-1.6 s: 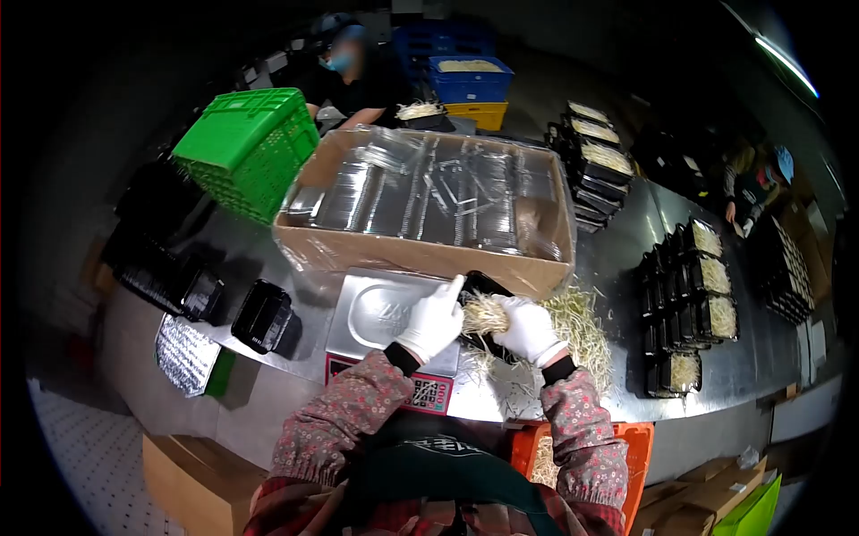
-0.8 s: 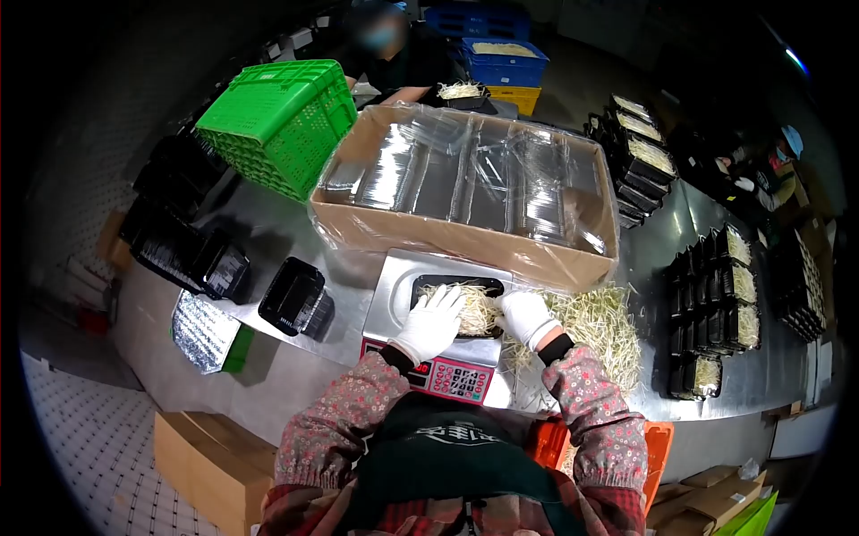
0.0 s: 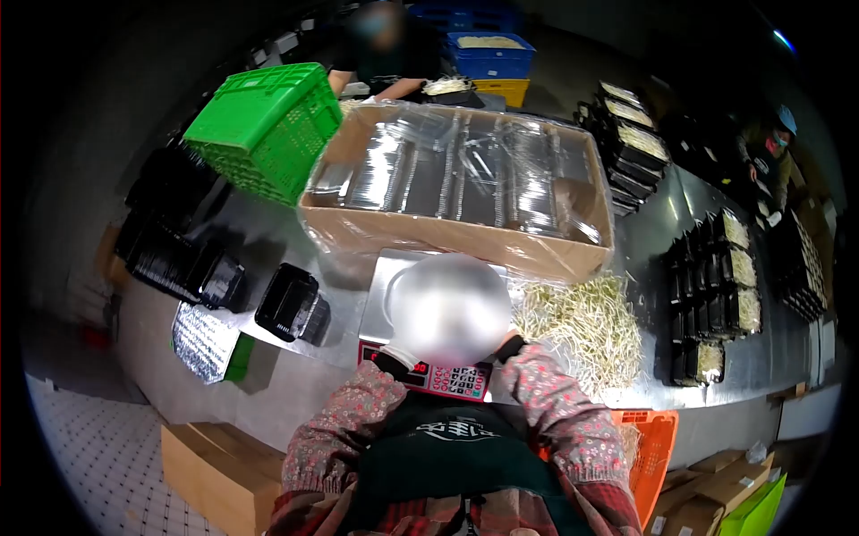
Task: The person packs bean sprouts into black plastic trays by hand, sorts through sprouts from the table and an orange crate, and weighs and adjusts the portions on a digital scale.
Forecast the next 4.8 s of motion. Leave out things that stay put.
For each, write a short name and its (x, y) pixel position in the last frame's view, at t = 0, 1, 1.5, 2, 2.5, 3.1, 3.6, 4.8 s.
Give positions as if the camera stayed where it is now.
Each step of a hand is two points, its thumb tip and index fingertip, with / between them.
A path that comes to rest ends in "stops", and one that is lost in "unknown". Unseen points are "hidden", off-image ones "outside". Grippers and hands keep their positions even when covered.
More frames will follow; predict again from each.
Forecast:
black plastic tray: (445, 296) (431, 281) stops
pile of loose bean sprouts: (584, 330) (584, 330) (600, 320) (608, 322) (611, 321) (623, 326) (631, 320) (624, 300)
left hand: (443, 313)/(447, 286) (438, 374)/(420, 344) (446, 366)/(444, 339) (462, 389)/(467, 370) (470, 378)/(470, 375) (542, 362)/(545, 357) (589, 343)/(617, 317) (582, 331)/(594, 312)
right hand: (455, 304)/(450, 292) (528, 295)/(545, 269) (565, 308)/(562, 292) (578, 307)/(583, 293) (568, 334)/(573, 312) (515, 393)/(521, 350) (602, 377)/(624, 354) (596, 343)/(602, 322)

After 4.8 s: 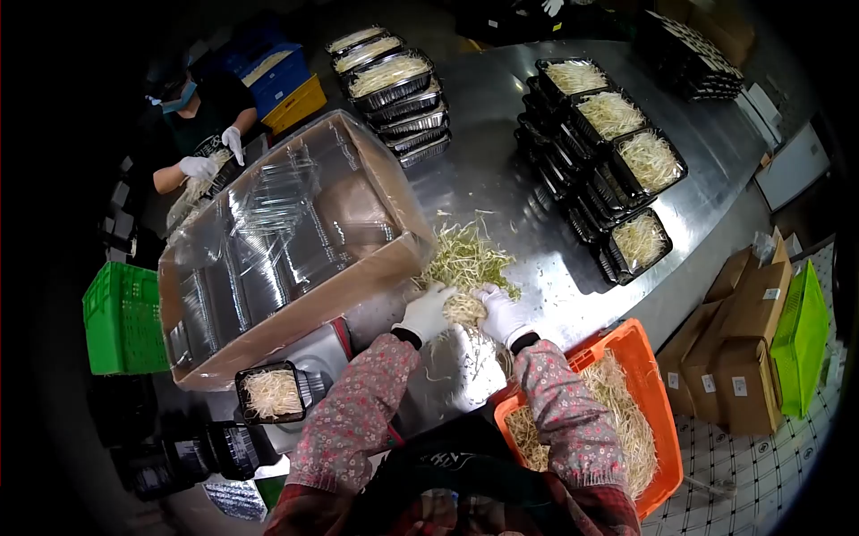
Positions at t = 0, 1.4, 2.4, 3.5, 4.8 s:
pile of loose bean sprouts: (464, 271) (459, 296) (459, 310) (464, 301) (461, 297)
left hand: (452, 321)/(454, 290) (455, 304)/(446, 274) (433, 294)/(428, 269) (436, 338)/(438, 292) (435, 338)/(430, 311)
right hand: (479, 318)/(474, 291) (461, 274)/(462, 252) (487, 256)/(485, 243) (467, 315)/(467, 253) (480, 324)/(490, 295)

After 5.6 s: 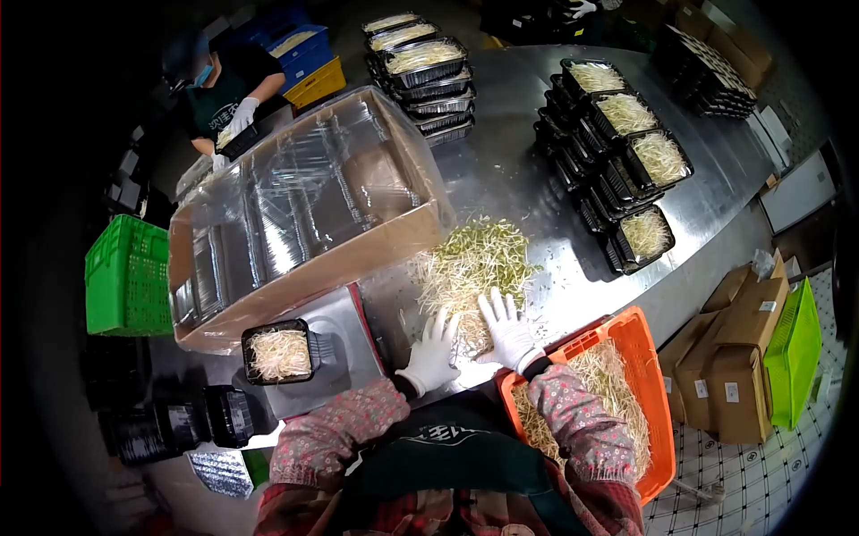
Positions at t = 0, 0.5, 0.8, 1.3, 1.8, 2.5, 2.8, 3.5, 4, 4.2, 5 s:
black plastic tray: (225, 415) (225, 415) (225, 415) (225, 415) (221, 413) (418, 317) (407, 324) (218, 413) (248, 406) (241, 405) (254, 406)
pile of loose bean sprouts: (476, 273) (475, 272) (474, 270) (481, 266) (483, 267) (492, 257) (492, 257) (492, 257) (492, 257) (485, 267) (486, 262)
left hand: (457, 368)/(457, 317) (436, 313)/(441, 304) (442, 323)/(450, 300) (237, 399)/(210, 393) (233, 437)/(228, 435) (394, 363)/(404, 353) (387, 374)/(393, 358) (244, 452)/(234, 444) (269, 428)/(261, 422) (244, 433)/(230, 424) (489, 315)/(487, 278)
right hand: (483, 357)/(484, 294) (510, 298)/(510, 291) (478, 306)/(485, 283) (460, 316)/(473, 286) (481, 290)/(485, 273) (427, 348)/(420, 299) (504, 273)/(502, 253) (454, 276)/(453, 263) (446, 271)/(447, 256) (407, 285)/(412, 257) (502, 324)/(499, 290)

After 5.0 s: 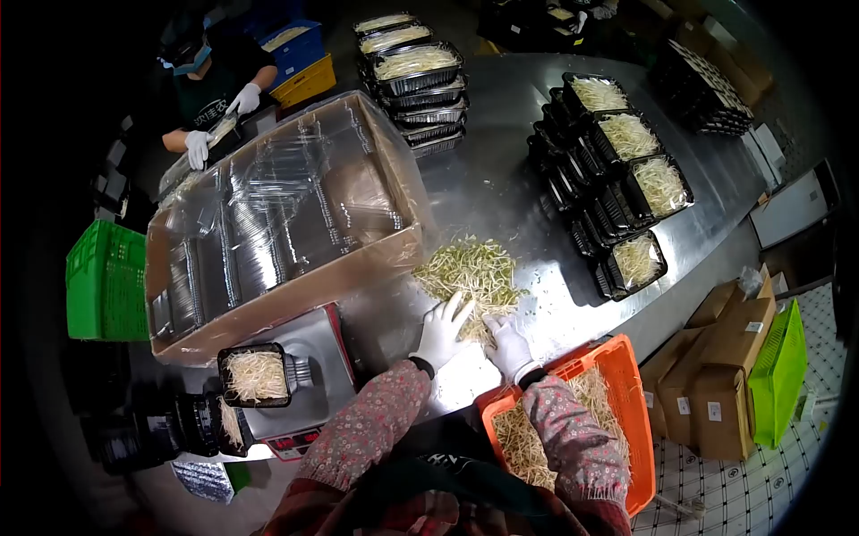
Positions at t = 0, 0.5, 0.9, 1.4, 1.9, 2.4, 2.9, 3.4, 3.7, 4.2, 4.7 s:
left hand: (472, 341)/(471, 304) (459, 309)/(457, 275) (477, 296)/(482, 270) (484, 313)/(492, 261) (454, 340)/(443, 320) (451, 314)/(452, 283) (455, 325)/(463, 303) (424, 363)/(437, 329) (422, 361)/(431, 333) (433, 370)/(433, 340) (443, 383)/(448, 351)
right hand: (485, 350)/(483, 315) (471, 309)/(466, 272) (489, 304)/(485, 275) (507, 315)/(497, 275) (458, 345)/(463, 318) (457, 308)/(460, 285) (482, 321)/(476, 305) (483, 348)/(473, 314) (497, 342)/(491, 327) (490, 350)/(496, 330) (473, 366)/(488, 319)

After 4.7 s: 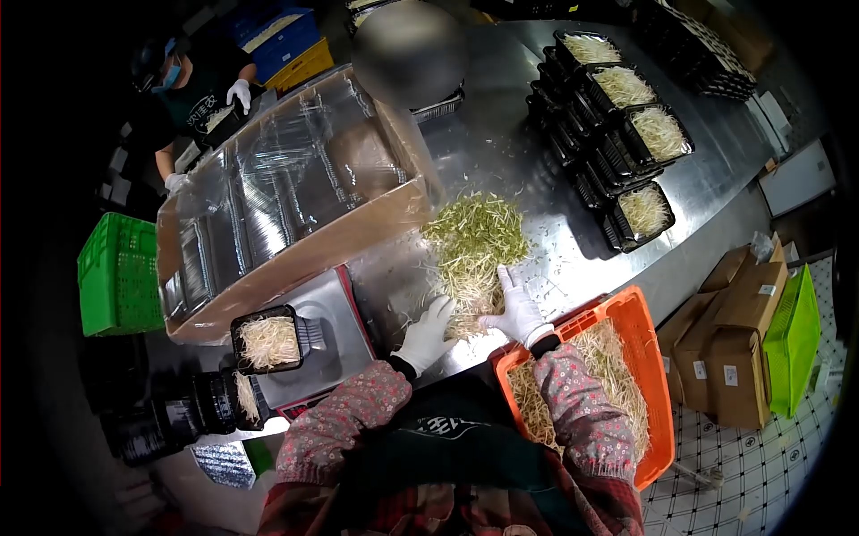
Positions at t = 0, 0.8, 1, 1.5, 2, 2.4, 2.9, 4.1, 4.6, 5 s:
black plastic tray: (215, 401) (215, 401) (215, 401) (215, 401) (215, 401) (215, 401) (215, 401) (341, 307) (362, 296) (374, 300)
left hand: (456, 338)/(458, 304) (429, 318)/(433, 306) (453, 328)/(459, 314) (458, 313)/(464, 288) (431, 316)/(444, 299) (305, 352)/(301, 339) (234, 420)/(222, 415) (328, 362)/(334, 352) (345, 351)/(352, 338) (360, 351)/(366, 340)
right hand: (485, 318)/(497, 270) (523, 298)/(530, 291) (494, 299)/(501, 290) (486, 308)/(489, 306) (478, 304)/(482, 285) (461, 311)/(466, 299) (472, 299)/(477, 287) (504, 280)/(520, 248) (504, 297)/(509, 296) (473, 305)/(478, 296)

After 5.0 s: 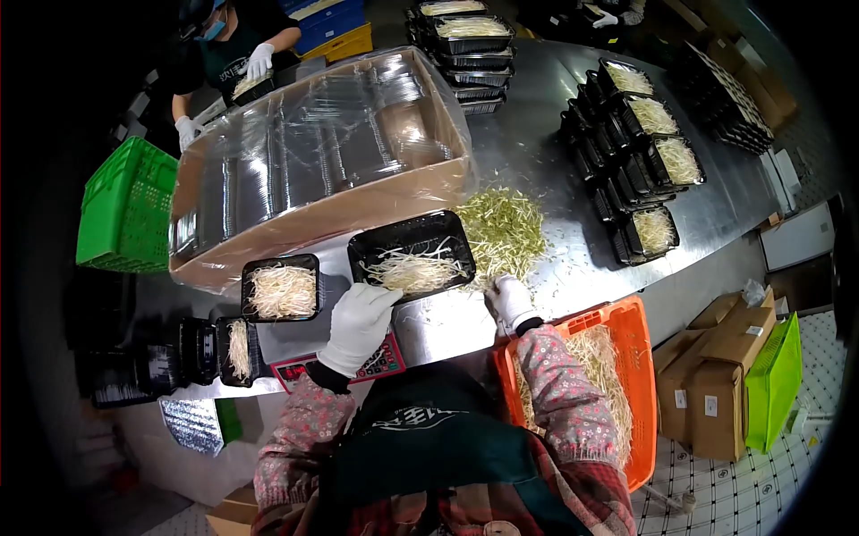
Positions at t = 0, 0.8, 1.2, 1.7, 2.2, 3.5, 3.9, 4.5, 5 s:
black plastic tray: (411, 257) (426, 260) (420, 255) (445, 264) (419, 245) (191, 277) (186, 361) (202, 343) (317, 295)
left hand: (388, 304)/(397, 293) (406, 302)/(416, 291) (400, 298)/(408, 288) (422, 301)/(430, 293) (396, 290)/(405, 277) (210, 337)/(201, 323) (213, 400)/(202, 391) (223, 389)/(213, 379) (309, 345)/(313, 333)
right hand: (488, 290)/(494, 282) (488, 275)/(495, 250) (515, 274)/(526, 269) (524, 251)/(524, 241) (532, 295)/(538, 295) (419, 333)/(417, 310) (388, 338)/(385, 336) (434, 311)/(437, 306) (434, 267)/(436, 258)

